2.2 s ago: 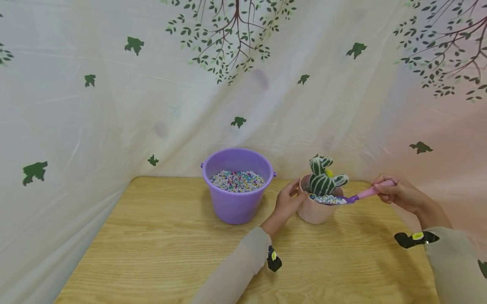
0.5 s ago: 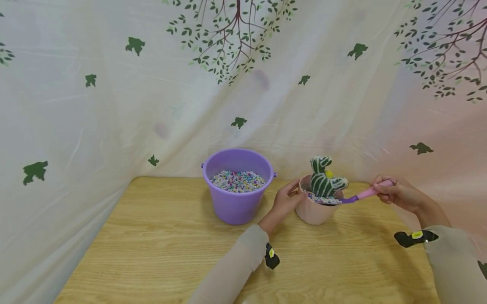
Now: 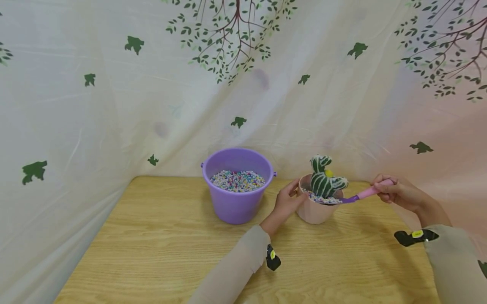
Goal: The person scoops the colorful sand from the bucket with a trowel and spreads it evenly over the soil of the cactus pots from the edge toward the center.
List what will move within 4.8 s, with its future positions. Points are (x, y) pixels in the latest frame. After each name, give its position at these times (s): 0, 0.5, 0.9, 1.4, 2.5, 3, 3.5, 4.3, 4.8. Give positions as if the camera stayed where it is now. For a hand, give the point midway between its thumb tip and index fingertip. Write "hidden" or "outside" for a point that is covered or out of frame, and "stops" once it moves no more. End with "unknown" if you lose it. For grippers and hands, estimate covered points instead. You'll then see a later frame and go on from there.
purple trowel with pink handle: (354, 198) (355, 197) (356, 196) (356, 194) (356, 196) (354, 186) (316, 158) (254, 163) (248, 164)
left hand: (305, 185) (304, 185) (303, 184) (302, 185) (300, 183) (302, 178) (240, 154) (204, 167) (205, 167)
right hand: (376, 188) (376, 187) (378, 185) (378, 184) (378, 186) (376, 176) (343, 153) (264, 156) (255, 156)

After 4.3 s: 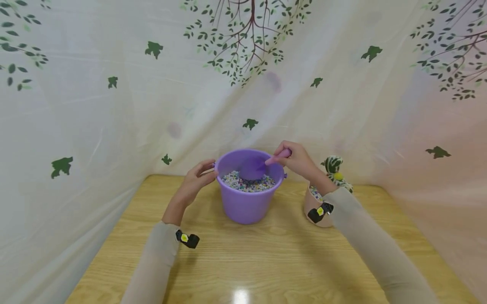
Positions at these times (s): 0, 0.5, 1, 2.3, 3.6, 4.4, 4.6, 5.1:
purple trowel with pink handle: (265, 164) (259, 165) (257, 167) (256, 178) (259, 175) (264, 172) (265, 171) (269, 172)
right hand: (275, 158) (266, 157) (266, 162) (264, 170) (274, 166) (283, 165) (283, 165) (287, 165)

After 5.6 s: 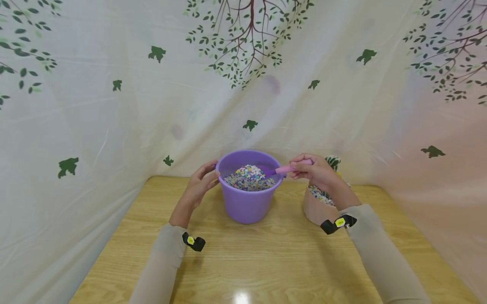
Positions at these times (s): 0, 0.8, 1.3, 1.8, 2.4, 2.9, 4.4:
purple trowel with pink handle: (273, 171) (295, 171) (315, 175) (332, 187) (345, 201) (358, 208) (365, 203)
left hand: (219, 167) (219, 167) (220, 167) (239, 158) (293, 170) (311, 186) (310, 186)
right hand: (292, 165) (316, 164) (338, 170) (356, 182) (369, 196) (382, 201) (387, 196)

